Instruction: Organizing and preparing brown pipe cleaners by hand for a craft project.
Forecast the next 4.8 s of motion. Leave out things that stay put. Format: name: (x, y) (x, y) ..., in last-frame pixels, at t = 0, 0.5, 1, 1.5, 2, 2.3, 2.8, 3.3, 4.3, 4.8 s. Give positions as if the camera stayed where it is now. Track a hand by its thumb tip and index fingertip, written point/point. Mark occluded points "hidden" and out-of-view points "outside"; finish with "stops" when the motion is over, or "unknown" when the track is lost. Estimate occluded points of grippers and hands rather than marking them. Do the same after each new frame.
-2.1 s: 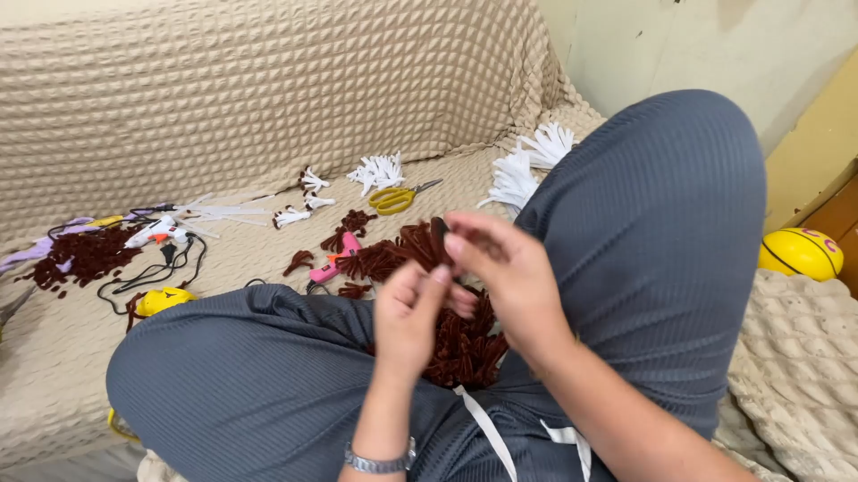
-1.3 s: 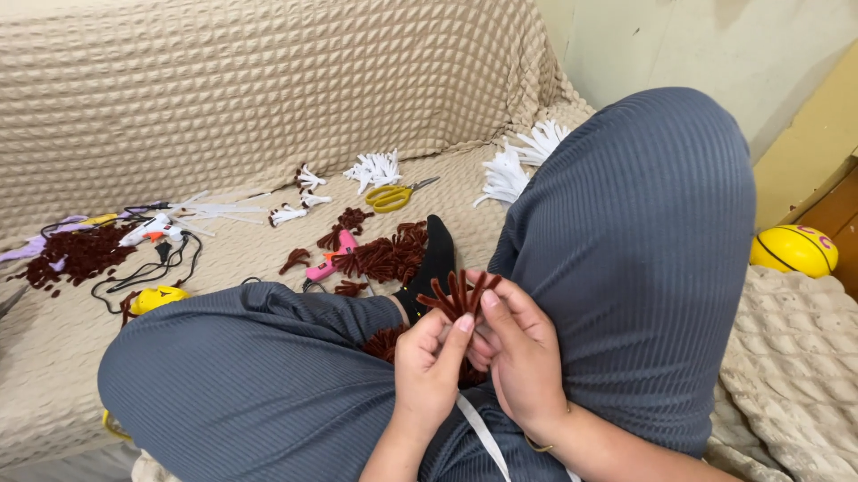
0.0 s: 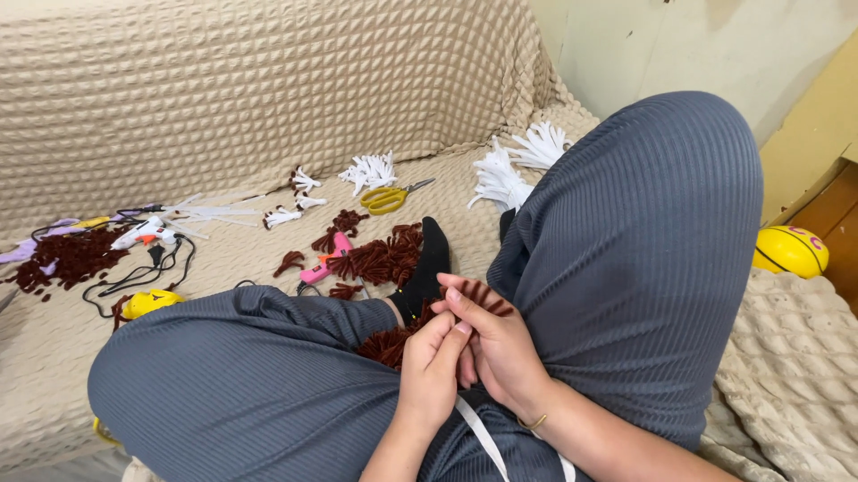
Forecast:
brown pipe cleaner bundle: (469, 300) (450, 291) (432, 288) (445, 293) (448, 295) (424, 301) (439, 303) (461, 306) stops
left hand: (465, 322)/(466, 357) (451, 309)/(469, 324) (437, 306)/(450, 320) (456, 313)/(467, 329) (463, 315)/(467, 333) (439, 326)/(445, 342) (454, 324)/(460, 345) (474, 327)/(479, 346) (480, 328)/(486, 346) (481, 330)/(489, 348)
right hand: (451, 294)/(438, 278) (450, 294)/(426, 299) (456, 301)/(452, 286) (472, 291)/(466, 271) (469, 293)/(470, 282) (443, 295)/(445, 283) (463, 296)/(459, 284) (487, 296)/(477, 285) (482, 300)/(474, 300) (483, 302)/(479, 293)

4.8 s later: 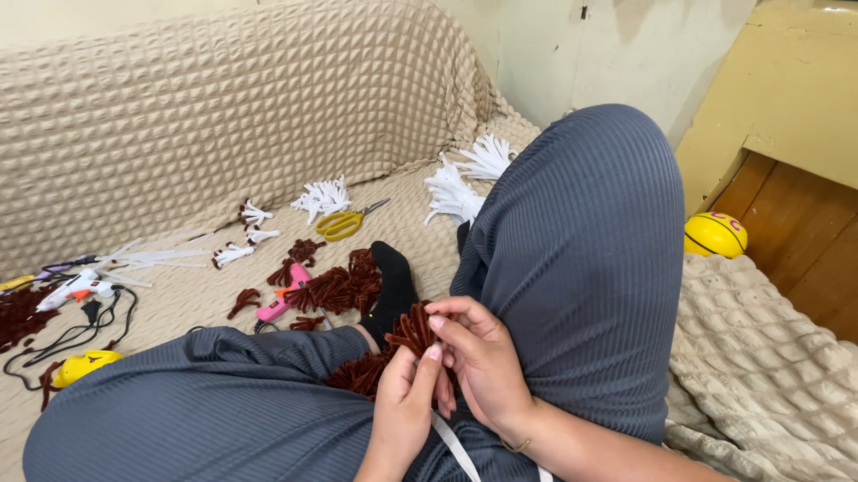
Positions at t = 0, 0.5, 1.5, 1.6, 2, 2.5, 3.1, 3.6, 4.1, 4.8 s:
brown pipe cleaner bundle: (417, 332) (418, 331) (387, 328) (387, 329) (398, 322) (410, 312) (384, 332) (381, 334) (347, 324) (424, 325)
left hand: (437, 349)/(446, 366) (437, 348)/(444, 367) (401, 341)/(410, 373) (402, 341)/(413, 372) (414, 336)/(426, 359) (427, 331)/(432, 359) (398, 348)/(410, 367) (399, 349)/(408, 325) (362, 336)/(372, 354) (429, 348)/(440, 357)
right hand: (434, 321)/(430, 312) (432, 319)/(429, 296) (411, 345)/(408, 329) (411, 345)/(408, 330) (422, 339)/(419, 325) (434, 334)/(436, 317) (403, 342)/(404, 344) (400, 344)/(401, 347) (398, 367)/(385, 318) (420, 328)/(406, 302)

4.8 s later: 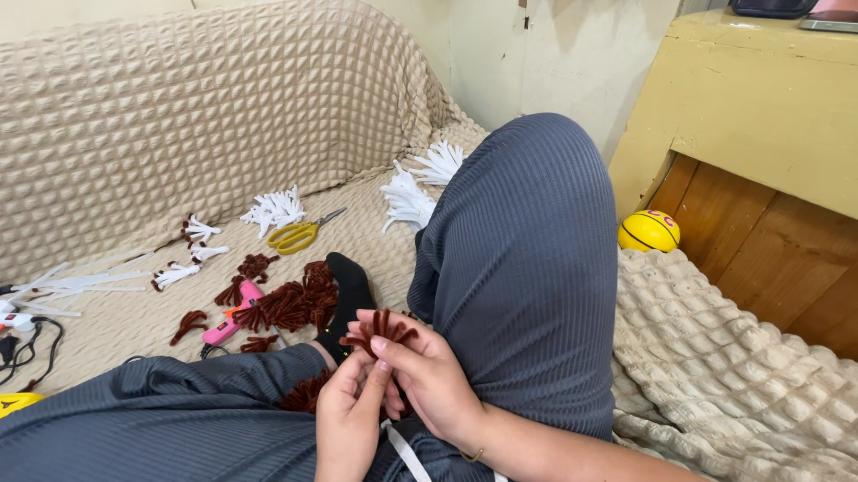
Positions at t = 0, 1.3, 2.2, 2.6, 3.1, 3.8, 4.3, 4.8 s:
brown pipe cleaner bundle: (379, 335) (366, 339) (366, 347) (366, 346) (363, 346) (364, 346) (378, 347) (381, 343)
left hand: (386, 358)/(399, 366) (377, 363)/(381, 389) (384, 365)/(390, 397) (384, 364)/(391, 396) (380, 363)/(380, 400) (380, 363)/(385, 395) (390, 365)/(396, 393) (390, 365)/(398, 391)
right hand: (374, 339)/(360, 313) (376, 327)/(362, 313) (375, 335)/(373, 327) (375, 335)/(372, 310) (381, 331)/(370, 317) (371, 340)/(364, 313) (370, 339)/(358, 329) (367, 349)/(372, 300)

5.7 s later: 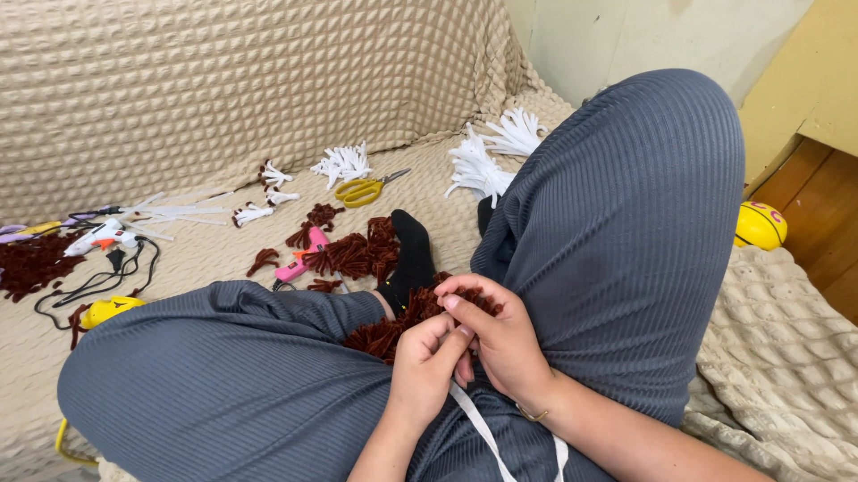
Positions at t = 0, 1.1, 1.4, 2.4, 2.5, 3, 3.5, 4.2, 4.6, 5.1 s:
brown pipe cleaner bundle: (463, 301) (440, 293) (440, 292) (436, 308) (427, 310) (433, 287) (418, 283) (344, 249) hidden hidden
left hand: (470, 325)/(469, 355) (450, 311)/(459, 338) (437, 307)/(458, 334) (424, 301)/(428, 303) (415, 298)/(419, 299) (399, 297)/(411, 301) (413, 297)/(413, 308) (384, 258)/(336, 248) (405, 323)/(400, 314) (407, 308)/(406, 314)
right hand: (447, 299)/(438, 296) (449, 291)/(431, 277) (463, 279)/(437, 269) (440, 302)/(431, 304) (435, 307)/(431, 303) (435, 307)/(440, 301) (432, 314)/(438, 290) (435, 310)/(431, 302) stops

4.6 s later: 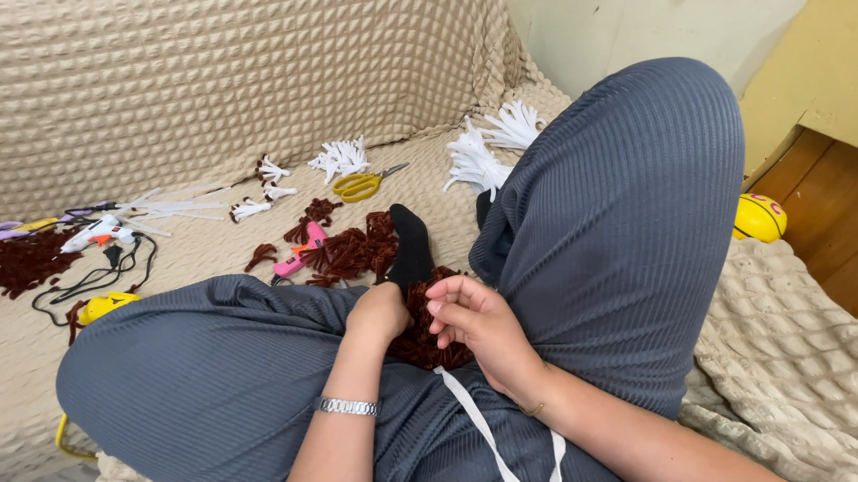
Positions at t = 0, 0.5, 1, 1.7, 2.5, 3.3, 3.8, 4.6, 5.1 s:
brown pipe cleaner bundle: hidden hidden (424, 295) (436, 284) (444, 291) (424, 268) (416, 266) (418, 271) (418, 274)
left hand: (403, 319)/(398, 310) (405, 303)/(403, 310) (411, 276)/(413, 285) (434, 299)/(442, 291) (443, 315)/(439, 315) (426, 281)/(423, 294) (429, 281)/(430, 284) (426, 277)/(415, 263) (411, 268)/(409, 263)
right hand: (431, 305)/(427, 299) (434, 308)/(429, 294) (423, 309)/(428, 291) (434, 294)/(433, 275) (456, 269)/(430, 290) (444, 283)/(441, 285) (435, 288)/(424, 306) (444, 283)/(435, 300) (440, 286)/(427, 302)

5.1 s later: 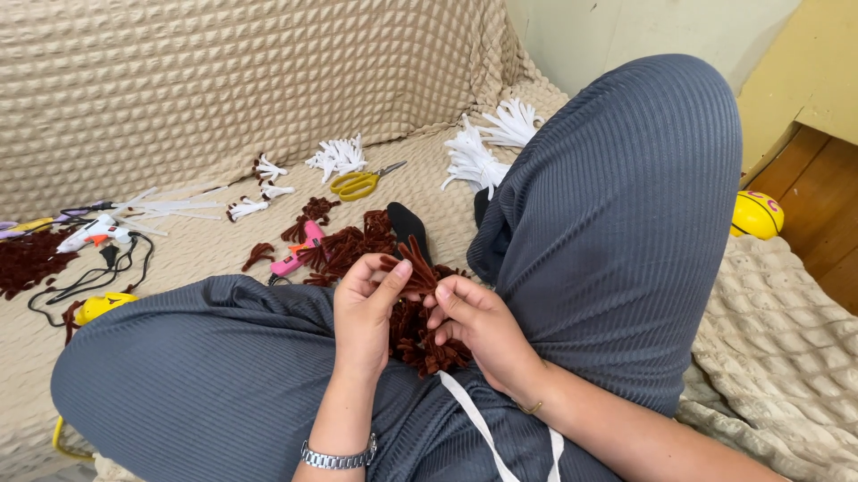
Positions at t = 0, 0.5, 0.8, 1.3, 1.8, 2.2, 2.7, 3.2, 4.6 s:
left hand: (410, 266)/(407, 261) (427, 275)/(411, 280) (413, 269)/(409, 273) (429, 278)/(428, 283) (421, 272)/(416, 267) (415, 267)/(414, 260) (399, 263)/(406, 266) (397, 265)/(393, 274) (423, 272)/(420, 277)
right hand: (438, 284)/(426, 300) (423, 299)/(433, 294) (433, 291)/(438, 288) (434, 291)/(437, 289) (427, 294)/(419, 294) (441, 283)/(432, 279) (445, 278)/(434, 276) (428, 297)/(426, 297) (437, 280)/(427, 289)

